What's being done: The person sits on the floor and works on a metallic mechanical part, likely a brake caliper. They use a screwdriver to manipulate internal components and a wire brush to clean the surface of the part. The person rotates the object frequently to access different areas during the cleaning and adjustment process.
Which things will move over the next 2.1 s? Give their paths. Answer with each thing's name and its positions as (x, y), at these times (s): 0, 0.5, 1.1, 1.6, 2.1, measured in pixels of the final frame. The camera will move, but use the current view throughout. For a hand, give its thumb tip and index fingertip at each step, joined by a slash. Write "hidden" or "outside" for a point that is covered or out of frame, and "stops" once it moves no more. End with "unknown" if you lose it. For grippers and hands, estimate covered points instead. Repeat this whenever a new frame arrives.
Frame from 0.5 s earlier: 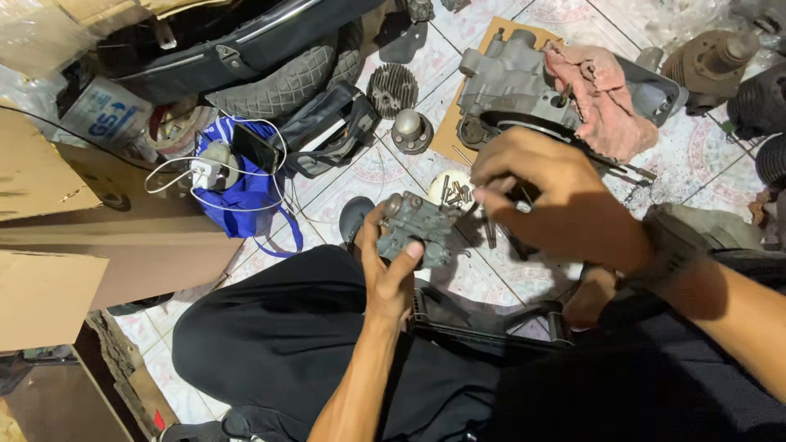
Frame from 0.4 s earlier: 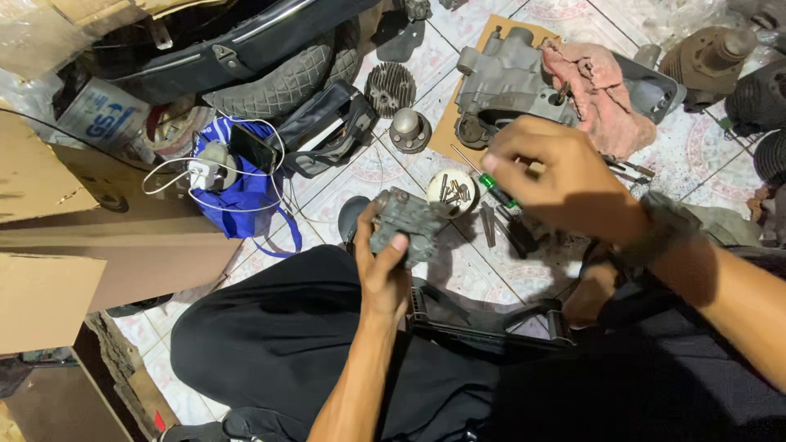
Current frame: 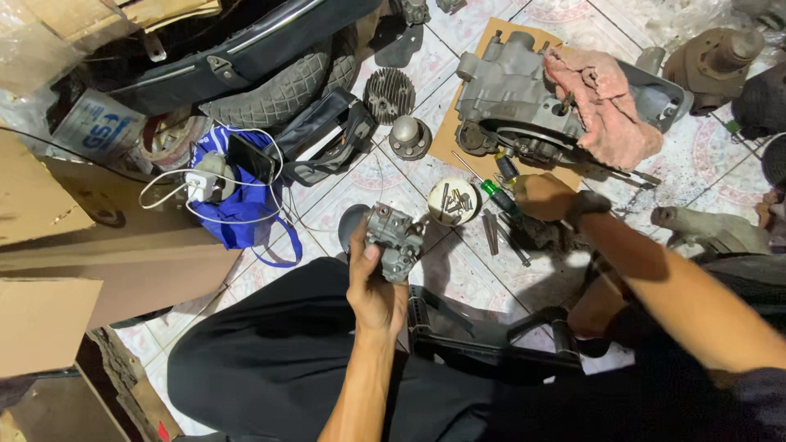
grey metal carburetor-like part: (394, 241) (408, 236) (424, 247) (450, 254) (451, 256)
screwdriver with yellow and black handle: (507, 168) (507, 171) (522, 164) (678, 226) (626, 241)
left hand: (373, 249)/(371, 217) (386, 242)/(387, 211) (397, 236)/(407, 215) (424, 238)/(435, 227) (430, 235)/(447, 229)
right hand: (517, 192)/(517, 193) (509, 184)/(518, 179) (522, 207)/(533, 157) (626, 261)/(668, 175) (592, 285)/(609, 199)

